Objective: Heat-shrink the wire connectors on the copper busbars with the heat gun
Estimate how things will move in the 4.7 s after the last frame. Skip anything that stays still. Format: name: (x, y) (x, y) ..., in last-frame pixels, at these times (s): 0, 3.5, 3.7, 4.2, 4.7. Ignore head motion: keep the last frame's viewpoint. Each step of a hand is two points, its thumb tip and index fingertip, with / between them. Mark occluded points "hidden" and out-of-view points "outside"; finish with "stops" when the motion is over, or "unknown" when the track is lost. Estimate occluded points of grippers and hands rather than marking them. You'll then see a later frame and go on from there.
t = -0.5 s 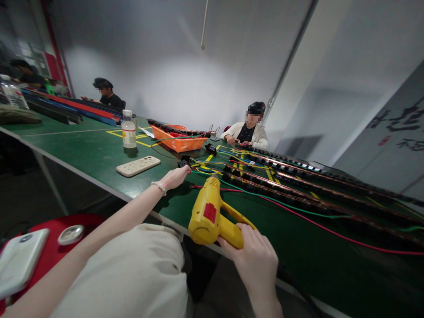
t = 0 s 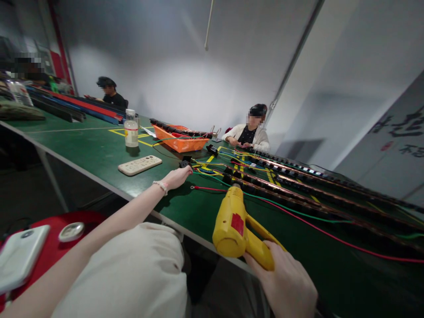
yellow heat gun: (237, 225) (209, 217) (200, 216) (200, 217) (212, 221)
left hand: (190, 172)/(192, 174) (191, 172)/(192, 174) (192, 173)/(192, 175) (195, 179)/(193, 182) (196, 178)/(201, 176)
right hand: (248, 252)/(265, 245) (220, 239)/(236, 231) (212, 238)/(226, 228) (211, 239)/(226, 228) (224, 241)/(237, 232)

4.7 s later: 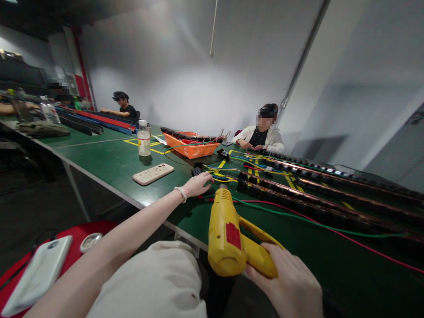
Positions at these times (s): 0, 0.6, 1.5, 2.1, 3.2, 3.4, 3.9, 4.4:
yellow heat gun: (231, 235) (233, 236) (250, 237) (232, 222) (195, 213) (195, 213) (209, 221) (237, 225)
left hand: (210, 185)/(214, 184) (215, 186)/(218, 188) (206, 180)/(204, 181) (205, 174)/(201, 182) (202, 180)/(201, 181) (202, 178)/(201, 178) (201, 177)/(200, 182) (202, 177)/(199, 182)
right hand: (247, 259)/(261, 248) (262, 256)/(264, 249) (283, 258)/(280, 256) (260, 239)/(261, 247) (213, 226)/(220, 228) (204, 238)/(218, 219) (223, 247)/(235, 231) (253, 252)/(265, 239)

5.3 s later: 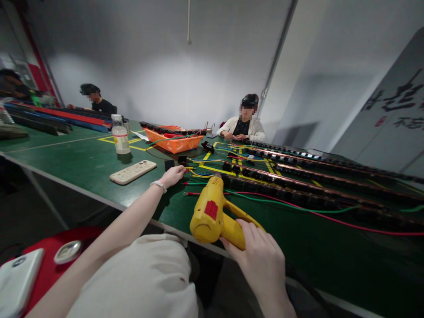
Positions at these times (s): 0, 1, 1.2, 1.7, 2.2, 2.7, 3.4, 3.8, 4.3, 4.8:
yellow heat gun: (212, 212) (176, 206) (176, 205) (191, 212) (210, 212) (219, 211) (201, 211) (183, 209) (176, 206) (182, 209)
right hand: (225, 235)/(238, 223) (187, 228)/(202, 213) (186, 230)/(202, 213) (203, 235)/(217, 217) (224, 235)/(236, 220) (232, 232)/(244, 220) (211, 233)/(226, 221) (192, 232)/(209, 217) (186, 228)/(202, 213) (191, 231)/(207, 214)

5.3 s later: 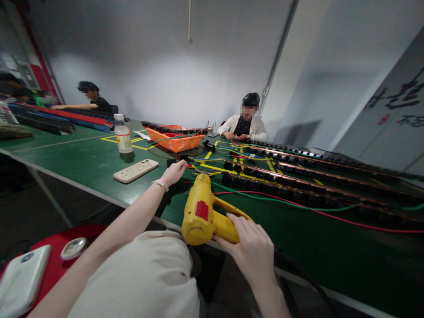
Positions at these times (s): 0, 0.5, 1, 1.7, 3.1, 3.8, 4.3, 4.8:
yellow heat gun: (203, 211) (222, 211) (217, 211) (192, 208) (196, 211) (219, 210) (212, 209) (185, 209)
right hand: (216, 233)/(228, 216) (235, 233)/(249, 219) (230, 232)/(245, 220) (201, 230)/(217, 214) (208, 233)/(222, 216) (232, 231)/(246, 219) (221, 231)/(237, 219) (193, 232)/(211, 215)

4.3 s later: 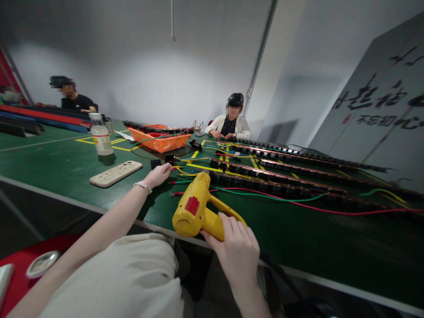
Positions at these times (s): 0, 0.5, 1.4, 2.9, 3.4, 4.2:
yellow heat gun: (195, 208) (169, 209) (169, 209) (199, 208) (176, 206) (177, 207)
right hand: (205, 228)/(220, 215) (176, 231)/(195, 213) (178, 233)/(196, 213) (210, 228)/(224, 215) (184, 227)/(201, 211) (187, 226)/(203, 210)

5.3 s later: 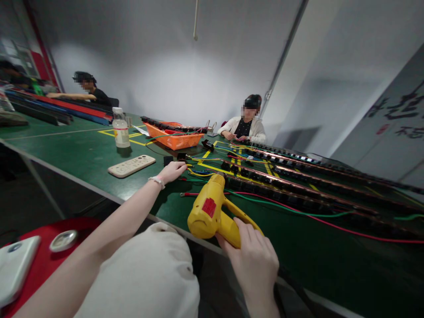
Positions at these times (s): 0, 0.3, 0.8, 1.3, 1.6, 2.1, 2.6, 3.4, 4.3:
yellow heat gun: (211, 209) (198, 208) (184, 203) (191, 207) (210, 211) (227, 214) (226, 214) (203, 207) (207, 213)
colored wire bundle with black connector: (188, 167) (190, 168) (190, 167) (189, 168) (190, 169) (194, 172) (192, 172) (194, 167) (198, 164)
left hand: (188, 166)/(183, 173) (190, 166)/(183, 174) (189, 168)/(184, 175) (189, 169)/(185, 176) (190, 171)/(186, 176) (192, 173)/(193, 173) (191, 175)/(191, 175) (193, 166)/(193, 166) (197, 161)/(196, 160)
right hand: (221, 232)/(237, 220) (207, 230)/(224, 217) (191, 224)/(208, 212) (200, 230)/(216, 215) (222, 232)/(235, 219) (238, 237)/(252, 224) (238, 237)/(251, 225) (217, 226)/(228, 212) (225, 229)/(230, 211)

